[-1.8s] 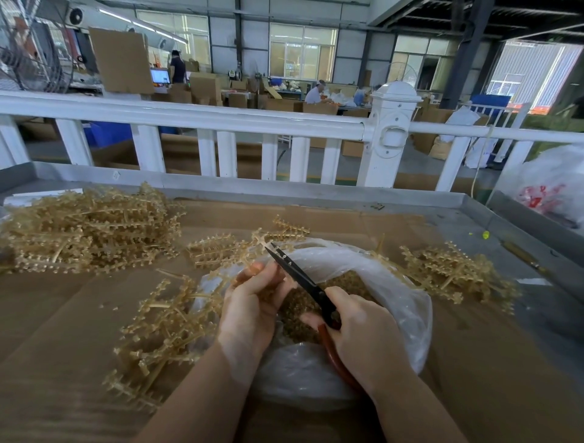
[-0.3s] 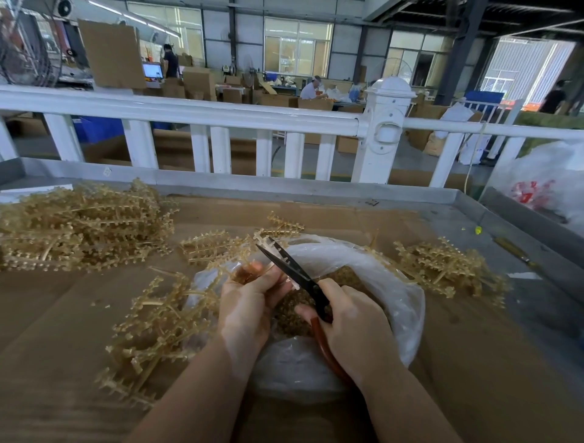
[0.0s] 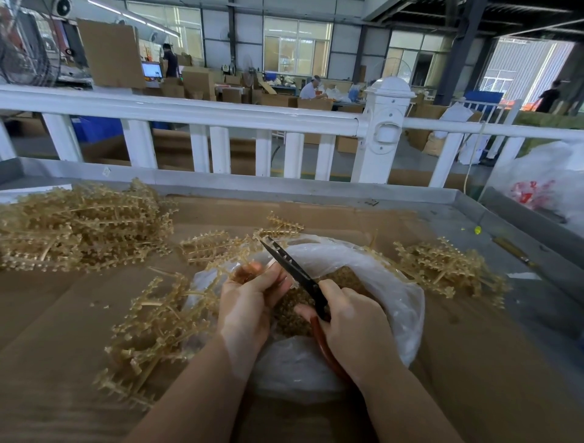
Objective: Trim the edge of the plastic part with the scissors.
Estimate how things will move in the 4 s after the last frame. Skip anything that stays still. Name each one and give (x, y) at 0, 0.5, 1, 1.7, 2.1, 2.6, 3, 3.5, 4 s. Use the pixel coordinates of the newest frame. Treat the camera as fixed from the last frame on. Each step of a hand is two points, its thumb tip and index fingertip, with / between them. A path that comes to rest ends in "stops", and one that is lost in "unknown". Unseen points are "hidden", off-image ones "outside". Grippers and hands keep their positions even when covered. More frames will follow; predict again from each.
translucent amber plastic sprue: (272, 262) (270, 261) (269, 262) (269, 266) (269, 266) (269, 267) (270, 267) (260, 253) (273, 253)
left hand: (281, 268)/(270, 265) (281, 267)/(266, 260) (276, 262)/(262, 266) (288, 275)/(277, 270) (286, 272)/(282, 266) (286, 270)/(281, 269) (290, 272)/(285, 269) (270, 270)/(273, 257) (279, 266)/(281, 255)

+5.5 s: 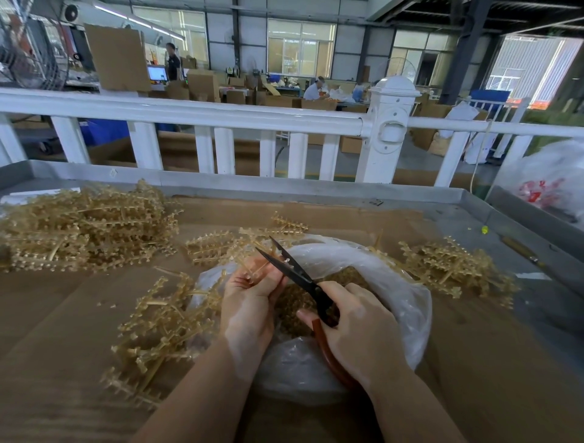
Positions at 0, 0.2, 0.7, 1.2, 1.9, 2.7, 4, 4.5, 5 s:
translucent amber plastic sprue: (266, 253) (266, 253) (267, 254) (273, 256) (285, 268) (288, 264) (286, 273) stops
left hand: (280, 271)/(278, 257) (282, 272)/(280, 259) (283, 272)/(274, 257) (283, 263)/(284, 247) (282, 267)/(286, 264) (290, 266)/(295, 274) (284, 264)/(284, 256) (282, 269)/(285, 263) (284, 267)/(284, 263)

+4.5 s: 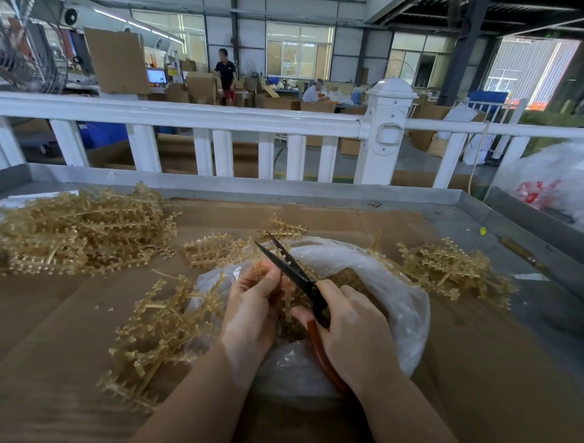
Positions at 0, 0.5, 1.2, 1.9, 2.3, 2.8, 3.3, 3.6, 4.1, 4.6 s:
red-handled black scissors: (314, 294) (315, 295) (316, 296) (316, 296) (316, 296) (316, 296) (317, 295) (318, 293) (324, 291) (325, 288)
translucent amber plastic sprue: (285, 276) (284, 275) (283, 276) (286, 278) (286, 279) (286, 278) (287, 278) (288, 278) (299, 278) (299, 262)
left hand: (281, 271)/(283, 265) (282, 269)/(282, 265) (276, 260)/(283, 259) (283, 267)/(283, 262) (285, 268)/(285, 264) (285, 268)/(286, 265) (288, 269)/(290, 268) (288, 263)/(291, 262) (290, 276)/(297, 267) (287, 276)/(293, 262)
right hand: (293, 304)/(309, 294) (292, 305)/(306, 294) (294, 310)/(311, 299) (294, 308)/(310, 298) (295, 305)/(310, 300) (291, 308)/(309, 302) (296, 304)/(309, 300) (295, 301)/(311, 300) (301, 301)/(316, 296) (303, 298)/(319, 295)

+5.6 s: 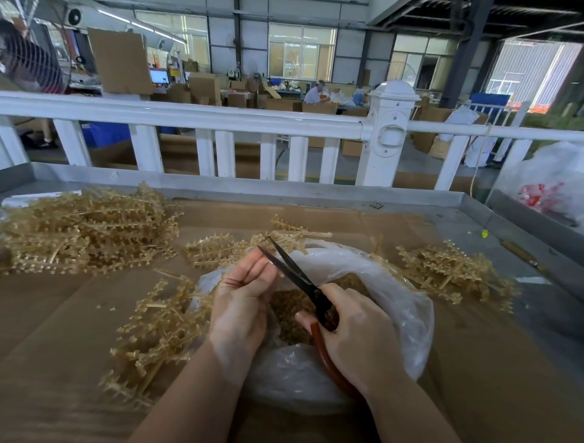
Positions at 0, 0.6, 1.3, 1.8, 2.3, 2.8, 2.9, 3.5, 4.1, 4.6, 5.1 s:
translucent amber plastic sprue: (277, 248) (273, 251) (278, 255) (280, 256) (285, 258) (285, 258) (285, 258) (291, 261) (291, 260) (287, 249) (305, 265)
left hand: (275, 273)/(268, 246) (273, 274)/(265, 248) (286, 279)/(277, 253) (286, 277)/(277, 254) (290, 282)/(271, 259) (291, 283)/(272, 258) (287, 280)/(273, 259) (290, 286)/(285, 263) (292, 285)/(285, 262) (288, 276)/(284, 262) (288, 271)/(294, 264)
right hand: (296, 312)/(310, 296) (293, 316)/(306, 297) (298, 312)/(308, 296) (298, 312)/(312, 303) (297, 313)/(311, 302) (297, 311)/(313, 303) (299, 311)/(314, 303) (302, 312)/(317, 300) (299, 309)/(313, 298) (306, 303)/(318, 294) (303, 305)/(319, 293)

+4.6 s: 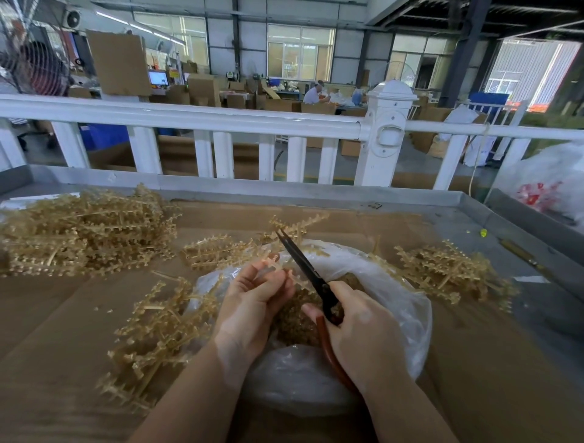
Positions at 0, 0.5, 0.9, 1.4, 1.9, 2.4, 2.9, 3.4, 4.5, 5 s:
translucent amber plastic sprue: (285, 250) (302, 266) (298, 270) (300, 271) (305, 278) (305, 278) (300, 278) (291, 285) stops
left hand: (286, 277)/(281, 263) (286, 272)/(291, 265) (287, 276)/(294, 272) (293, 285)/(300, 272) (292, 278)/(297, 274) (297, 283)/(301, 281) (289, 279)/(288, 270) (280, 265)/(289, 266) (289, 275)/(298, 278) (289, 271)/(293, 271)

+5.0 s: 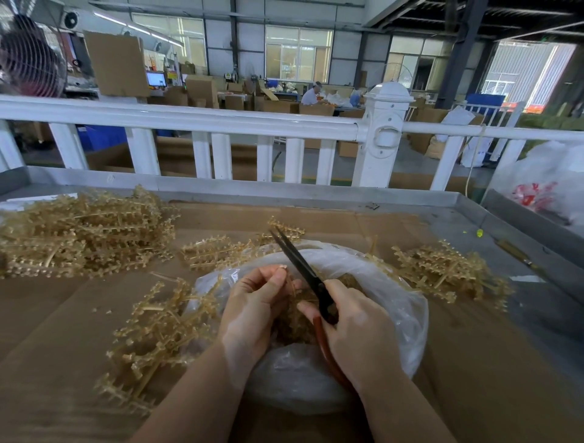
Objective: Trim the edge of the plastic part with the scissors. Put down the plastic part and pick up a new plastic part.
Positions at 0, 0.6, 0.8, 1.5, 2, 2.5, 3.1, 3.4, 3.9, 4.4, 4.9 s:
red-handled black scissors: (320, 291) (329, 283) (329, 283) (326, 285) (326, 284) (326, 285) (331, 283) (334, 282) (352, 280) (354, 279) (348, 280)
translucent amber plastic sprue: (291, 289) (223, 288) (226, 300) hidden hidden hidden hidden hidden hidden hidden hidden
translucent amber plastic sprue: (242, 255) (242, 255) (242, 255) (242, 255) (249, 247) (252, 248) (260, 240) (272, 260) (305, 286) (313, 280) (310, 285)
left hand: (286, 272)/(290, 271) (220, 250)/(230, 251) (206, 236)/(217, 229) (205, 261)/(204, 257) (244, 260)/(264, 234) (259, 257)/(271, 250) (274, 249)/(252, 233) (284, 268)/(264, 246) (315, 297)/(313, 280) (315, 280)/(323, 277) (316, 287)/(321, 276)
right hand: (300, 300)/(314, 295) (312, 292)/(327, 293) (311, 291)/(325, 293) (307, 294)/(323, 292) (309, 295)/(325, 291) (307, 297)/(325, 295) (313, 292)/(329, 287) (313, 289)/(327, 287) (339, 279)/(342, 279) (336, 278)/(338, 264) (328, 286)/(331, 274)

